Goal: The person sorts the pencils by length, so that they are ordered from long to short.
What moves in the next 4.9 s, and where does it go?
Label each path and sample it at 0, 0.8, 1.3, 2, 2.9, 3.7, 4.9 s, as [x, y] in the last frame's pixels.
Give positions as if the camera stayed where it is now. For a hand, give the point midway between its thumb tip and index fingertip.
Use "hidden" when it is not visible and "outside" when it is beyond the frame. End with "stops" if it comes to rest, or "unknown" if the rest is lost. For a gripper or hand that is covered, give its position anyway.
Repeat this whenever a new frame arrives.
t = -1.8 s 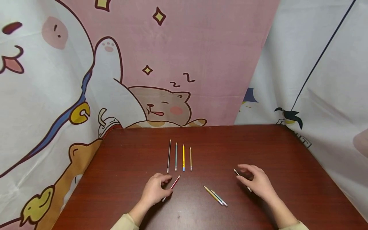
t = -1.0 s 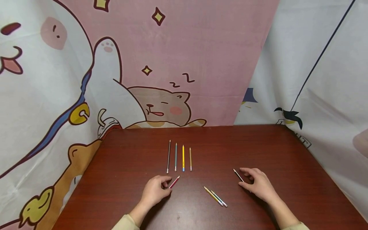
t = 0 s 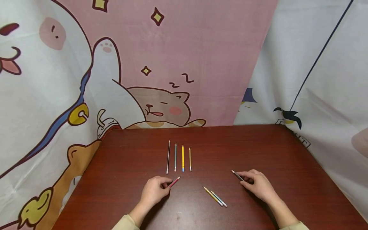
red pencil: [171, 186] [171, 186] [171, 184] [176, 180] [190, 172] [195, 162] [197, 159]
short black pencil: [242, 180] [242, 179] [242, 176] [237, 174] [226, 173] [219, 170] [218, 168]
left hand: [174, 186] [174, 186] [175, 184] [180, 179] [194, 170] [200, 161] [201, 158]
right hand: [244, 179] [244, 178] [245, 176] [240, 172] [230, 172] [223, 169] [222, 167]

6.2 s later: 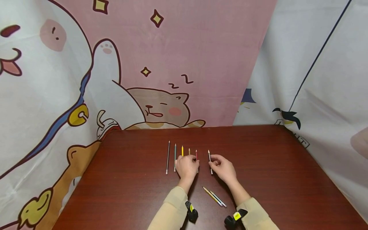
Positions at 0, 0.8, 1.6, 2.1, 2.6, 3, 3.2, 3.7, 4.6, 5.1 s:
left hand: [201, 159] [202, 159] [197, 160] [195, 164] [193, 169] [192, 173] [192, 174] [194, 180] [203, 189] [209, 194]
right hand: [215, 161] [211, 160] [210, 160] [211, 160] [211, 160] [212, 162] [214, 164] [216, 172] [220, 188] [220, 192]

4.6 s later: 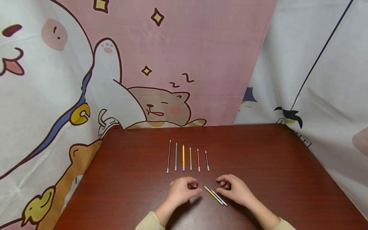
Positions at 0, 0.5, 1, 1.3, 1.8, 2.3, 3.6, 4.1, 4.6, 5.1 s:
short yellow pencil: [213, 195] [213, 195] [215, 195] [215, 194] [217, 194] [211, 190] [211, 185] [212, 181] [214, 175] [215, 169]
short green pencil: [219, 197] [219, 197] [219, 195] [224, 192] [229, 188] [230, 187] [232, 183] [230, 181] [229, 178] [226, 174]
left hand: [204, 188] [210, 193] [213, 191] [216, 190] [222, 191] [219, 190] [216, 186] [217, 181] [218, 175] [219, 168]
right hand: [221, 187] [221, 191] [221, 191] [223, 189] [228, 188] [231, 187] [236, 182] [234, 180] [232, 177] [230, 173]

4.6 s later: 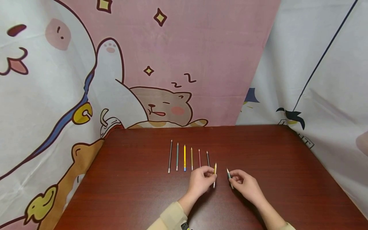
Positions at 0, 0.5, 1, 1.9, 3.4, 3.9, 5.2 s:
short yellow pencil: [215, 176] [216, 170] [216, 165] stops
short green pencil: [230, 179] [228, 174] [228, 170] [227, 169] [224, 163] stops
left hand: [220, 175] [221, 169] [220, 164] [220, 160] [220, 161] [220, 161] [221, 172]
right hand: [234, 178] [232, 173] [232, 170] [232, 169] [229, 163] stops

